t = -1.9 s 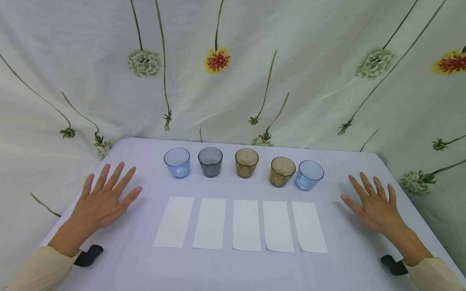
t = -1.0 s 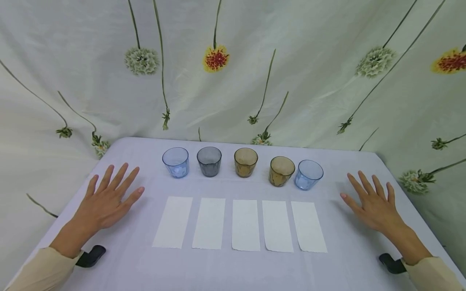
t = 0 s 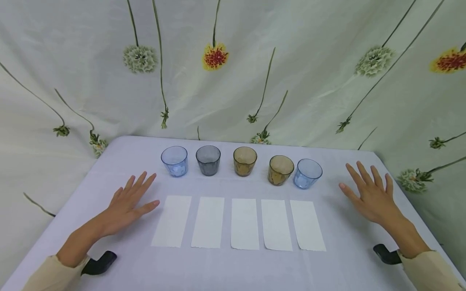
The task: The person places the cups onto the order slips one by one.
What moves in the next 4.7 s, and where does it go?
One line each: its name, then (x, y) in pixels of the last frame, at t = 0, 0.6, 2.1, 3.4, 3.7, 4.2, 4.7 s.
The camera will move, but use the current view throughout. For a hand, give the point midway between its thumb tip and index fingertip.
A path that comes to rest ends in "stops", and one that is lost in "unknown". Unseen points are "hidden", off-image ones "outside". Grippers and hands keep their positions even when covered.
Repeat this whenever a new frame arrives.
left hand: (149, 187) (160, 204) (162, 215) stops
right hand: (333, 174) (330, 172) (303, 169) (294, 167) stops

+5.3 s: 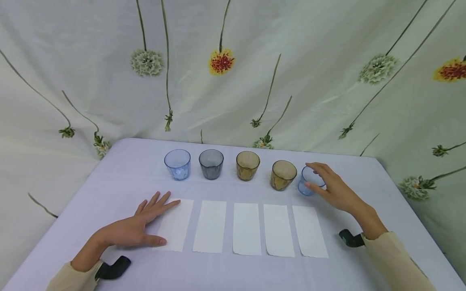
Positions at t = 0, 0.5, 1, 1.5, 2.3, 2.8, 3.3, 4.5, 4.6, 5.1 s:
blue glass cup: (311, 180) (311, 182) (316, 186) (316, 191) (317, 200) (316, 204) (317, 210) (318, 220) stops
right hand: (296, 174) (297, 176) (301, 181) (302, 186) (301, 196) (301, 201) (299, 207) (301, 218) stops

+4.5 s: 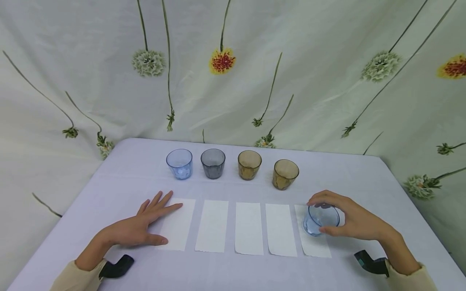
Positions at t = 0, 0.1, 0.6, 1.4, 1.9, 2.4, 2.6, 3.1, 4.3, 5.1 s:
right hand: (303, 217) (303, 217) (303, 219) (301, 220) (302, 213) (305, 206) (307, 201) (303, 187) (280, 170) (273, 171)

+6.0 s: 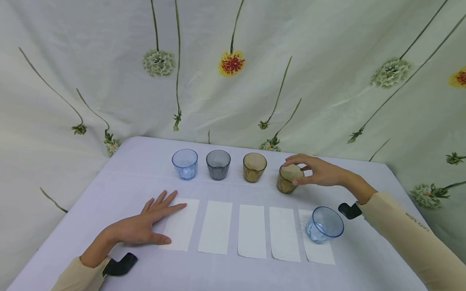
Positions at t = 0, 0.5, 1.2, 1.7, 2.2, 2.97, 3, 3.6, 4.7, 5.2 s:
amber glass cup: (290, 178) (290, 178) (289, 179) (290, 179) (289, 178) (295, 179) (295, 179) (295, 186) (292, 195) (291, 201)
right hand: (278, 174) (278, 175) (277, 174) (277, 176) (277, 176) (282, 177) (282, 177) (282, 182) (279, 193) (277, 199)

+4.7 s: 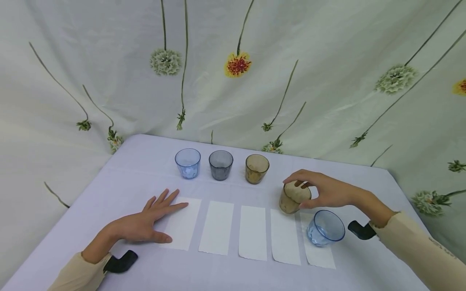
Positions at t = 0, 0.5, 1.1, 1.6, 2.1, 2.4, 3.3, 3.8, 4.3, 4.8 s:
amber glass cup: (294, 197) (293, 203) (293, 210) (291, 215) (291, 220) stops
right hand: (282, 194) (280, 201) (279, 207) (278, 211) (277, 218) (277, 218) (275, 220) (275, 218) (292, 201) (318, 203)

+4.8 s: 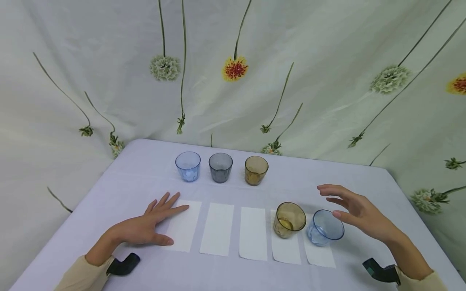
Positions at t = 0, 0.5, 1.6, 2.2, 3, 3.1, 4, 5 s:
right hand: (316, 202) (327, 209) (323, 218) stops

